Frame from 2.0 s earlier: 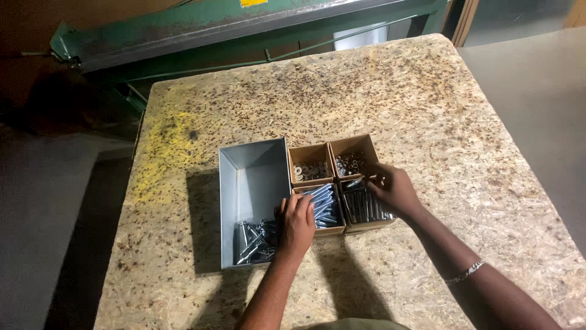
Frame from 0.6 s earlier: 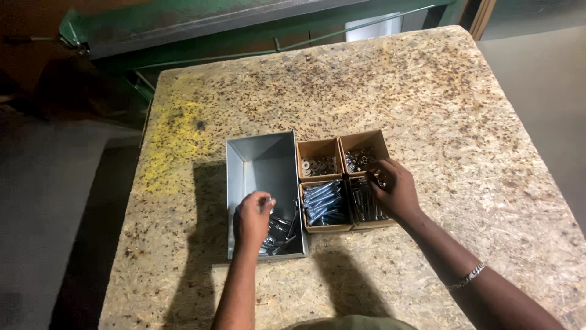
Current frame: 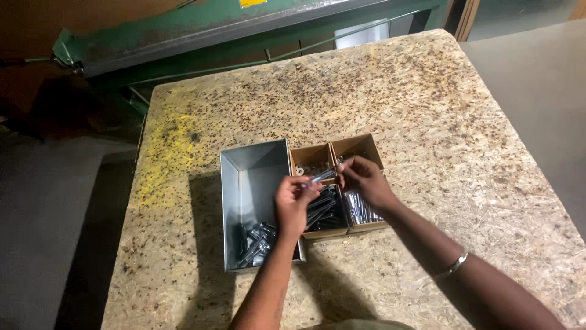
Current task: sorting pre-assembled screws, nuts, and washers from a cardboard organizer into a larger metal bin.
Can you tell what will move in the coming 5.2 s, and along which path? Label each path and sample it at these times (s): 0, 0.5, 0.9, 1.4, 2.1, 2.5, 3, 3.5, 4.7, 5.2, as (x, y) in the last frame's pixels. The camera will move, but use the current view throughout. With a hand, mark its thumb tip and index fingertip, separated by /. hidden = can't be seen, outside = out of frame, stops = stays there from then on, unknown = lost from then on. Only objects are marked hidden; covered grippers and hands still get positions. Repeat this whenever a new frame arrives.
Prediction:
silver anchor bolt: (320, 177) (338, 169) (341, 164) (342, 159) (341, 159) (339, 157) (337, 157) (306, 169) (316, 196) hidden
left hand: (312, 182)/(304, 181) (333, 176)/(335, 181) (334, 175)/(340, 175) (336, 167)/(340, 169) (336, 167)/(340, 167) (335, 168)/(339, 169) (330, 164)/(337, 168) (303, 175)/(307, 178) (322, 209)/(320, 200) (328, 218)/(320, 197)
right hand: (340, 169)/(338, 175) (345, 164)/(340, 152) (345, 150)/(340, 149) (346, 152)/(341, 143) (345, 148)/(343, 145) (345, 145)/(339, 139) (349, 145)/(344, 132) (315, 151)/(313, 146) (378, 187)/(374, 178) (386, 185)/(382, 176)

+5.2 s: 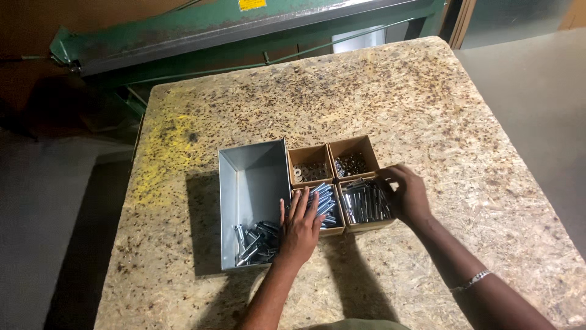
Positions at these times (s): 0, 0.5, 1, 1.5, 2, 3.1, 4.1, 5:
silver anchor bolt: hidden hidden hidden (263, 203) (323, 167) (334, 165) (303, 172) (307, 184)
silver metal sleeve: hidden hidden hidden hidden hidden hidden (306, 166) (355, 157)
left hand: (324, 214)/(317, 194) (262, 233)/(264, 219) (262, 233)/(263, 219) (257, 213)/(259, 215) (317, 178)/(314, 174) (331, 171)/(328, 169) (302, 180)/(298, 179) (295, 190)/(297, 188)
right hand: (381, 182)/(377, 174) (387, 178)/(381, 167) (382, 182)/(376, 170) (375, 180)/(370, 168) (336, 155)/(339, 162) (346, 147)/(343, 138) (309, 167)/(305, 158) (368, 146)/(366, 149)

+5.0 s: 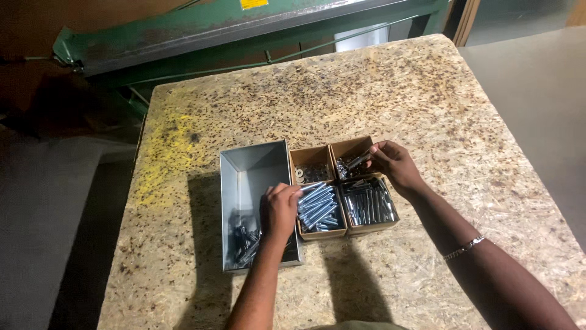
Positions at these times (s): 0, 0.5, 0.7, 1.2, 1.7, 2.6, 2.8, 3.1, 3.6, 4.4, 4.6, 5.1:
silver metal sleeve: (360, 159) (362, 164) (363, 165) (367, 171) (359, 184) hidden hidden hidden hidden hidden hidden hidden
left hand: (299, 193)/(301, 191) (308, 193)/(314, 186) (310, 197)/(318, 192) (335, 211)/(318, 188) (272, 220)/(269, 210) (266, 236)/(270, 224) (266, 237)/(270, 224) (266, 236)/(270, 225) (265, 237)/(268, 226) (263, 235)/(268, 223) (262, 229)/(267, 222) (263, 211)/(268, 209)
right hand: (373, 149)/(371, 151) (374, 152)/(372, 154) (374, 153)/(373, 156) (373, 163)/(375, 162) (370, 186)/(368, 177) (356, 189)/(353, 180) (350, 179)/(345, 163) (348, 166)/(345, 161) (353, 179)/(353, 180) (348, 169)/(346, 168) (346, 170)/(343, 160) (352, 197)/(349, 191)

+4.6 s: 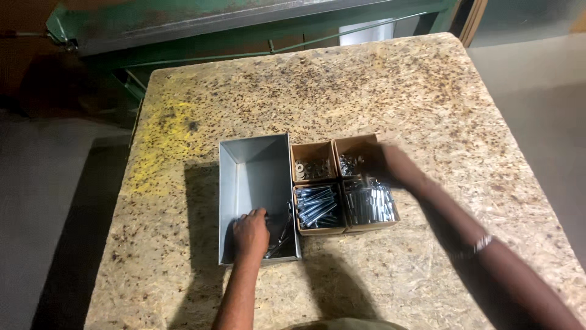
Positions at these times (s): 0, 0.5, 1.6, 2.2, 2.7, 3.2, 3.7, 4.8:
silver anchor bolt: hidden (262, 195) (337, 166) (347, 160) (346, 156) (328, 163) (308, 174) hidden
left hand: (261, 223)/(265, 216) (262, 205)/(267, 203) (331, 174)/(336, 169) (345, 163)/(343, 161) (345, 159)/(343, 158) (327, 166)/(327, 166) (304, 176)/(307, 178) (264, 215)/(259, 211)
right hand: (350, 167)/(348, 156) (354, 195)/(351, 188) (342, 169)/(345, 178) (354, 148)/(353, 145) (354, 148)/(351, 141) (337, 148)/(337, 148) (316, 172)/(314, 174) (375, 196)/(370, 182)

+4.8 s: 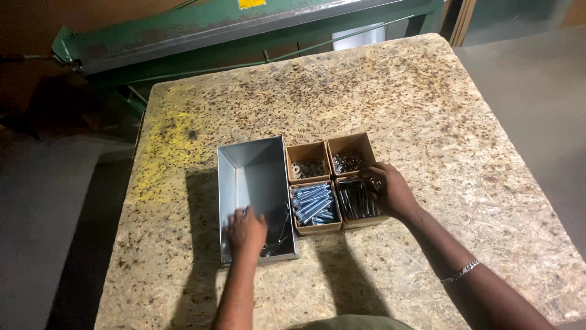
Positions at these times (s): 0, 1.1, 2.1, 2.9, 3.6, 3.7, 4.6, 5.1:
silver anchor bolt: hidden hidden (277, 179) (333, 154) (336, 152) (338, 151) (334, 153) (299, 157)
left hand: (261, 214)/(256, 211) (256, 224)/(247, 227) (278, 182)/(266, 167) (328, 157)/(327, 137) (334, 158)/(333, 135) (335, 157)/(334, 136) (334, 156)/(330, 135) (294, 161)/(288, 150)
right hand: (367, 190)/(361, 176) (368, 192)/(360, 180) (338, 179)/(334, 170) (342, 146)/(337, 139) (343, 138)/(341, 138) (348, 144)/(342, 135) (339, 139)/(339, 137) (313, 145)/(313, 144)

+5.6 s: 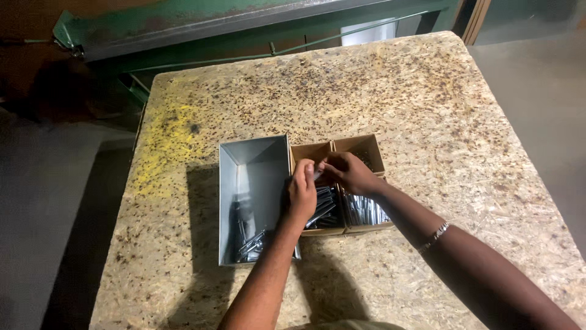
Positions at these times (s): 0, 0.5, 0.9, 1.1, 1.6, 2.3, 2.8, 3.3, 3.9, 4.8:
silver anchor bolt: (316, 175) (318, 191) hidden hidden hidden hidden hidden hidden hidden hidden
silver metal sleeve: (319, 172) (371, 160) (388, 182) (390, 187) hidden hidden hidden hidden hidden hidden
silver anchor bolt: hidden hidden hidden hidden hidden hidden (284, 176) (338, 161) (343, 159) (337, 161)
left hand: (306, 164)/(312, 163) (307, 196)/(313, 192) (313, 204)/(319, 197) (310, 206)/(315, 193) (265, 226)/(262, 218) (260, 235)/(263, 233) (291, 178)/(280, 162) (336, 166)/(332, 166) (345, 161)/(338, 163) (335, 162)/(333, 165)
right hand: (317, 168)/(319, 173) (384, 154)/(381, 155) (399, 189)/(401, 185) (396, 198)/(400, 195) (383, 221)/(383, 213) (398, 209)/(399, 201) (320, 185)/(321, 180) (340, 154)/(340, 159) (355, 147)/(351, 149) (337, 151)/(336, 150)

